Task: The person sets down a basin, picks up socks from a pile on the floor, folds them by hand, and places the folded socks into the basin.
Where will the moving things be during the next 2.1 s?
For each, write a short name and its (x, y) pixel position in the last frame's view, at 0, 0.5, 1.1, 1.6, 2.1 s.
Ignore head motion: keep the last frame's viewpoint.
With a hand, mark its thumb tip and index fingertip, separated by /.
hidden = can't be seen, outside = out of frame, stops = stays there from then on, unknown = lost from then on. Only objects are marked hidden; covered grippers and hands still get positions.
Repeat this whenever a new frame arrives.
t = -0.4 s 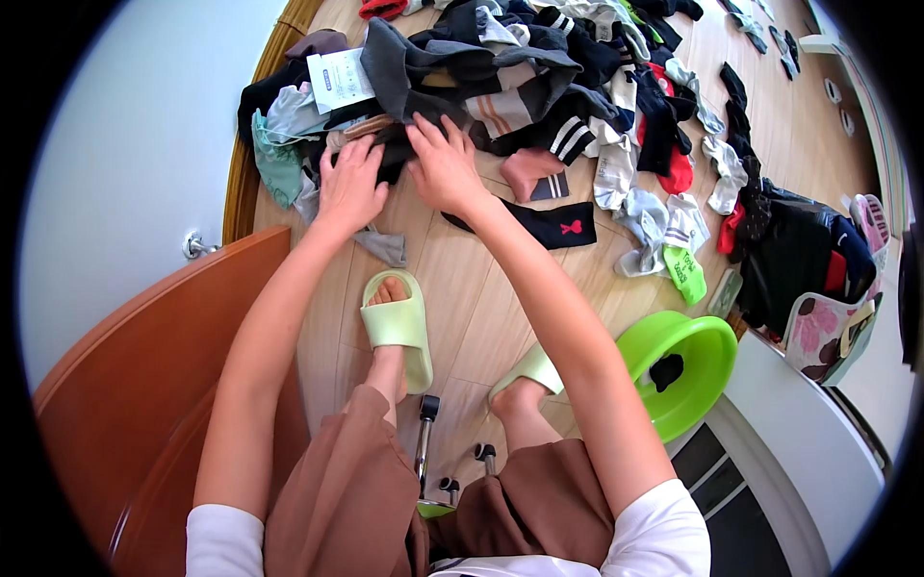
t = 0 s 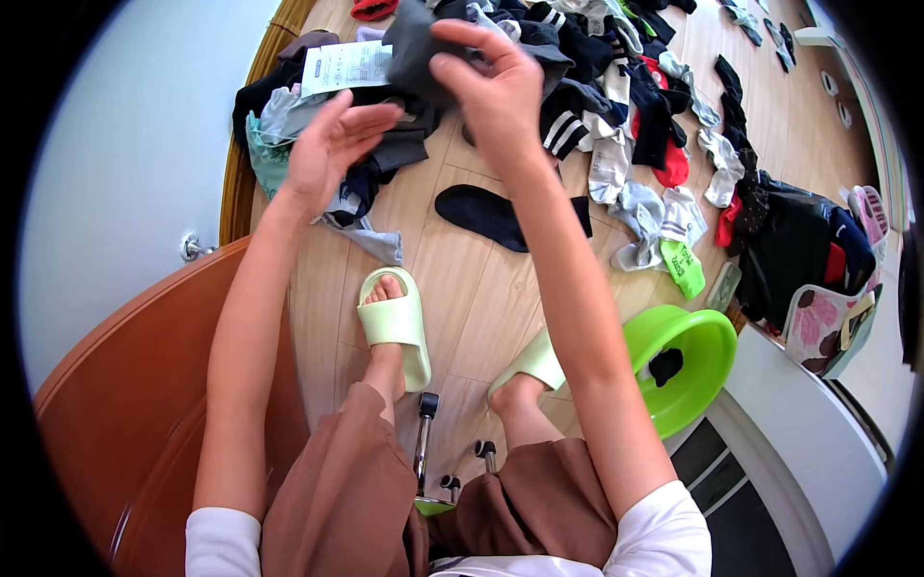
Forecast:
long dark gray sock: (419, 58) (382, 171) (428, 213) (471, 192) (496, 224)
left hand: (347, 94)/(390, 108) (282, 114)/(298, 97) (274, 146)/(279, 133) (280, 194)/(274, 191) (324, 255)/(326, 251)
right hand: (439, 63)/(434, 38) (453, 235)/(457, 198) (557, 280)/(563, 270) (644, 227)/(647, 216) (647, 239)/(645, 226)

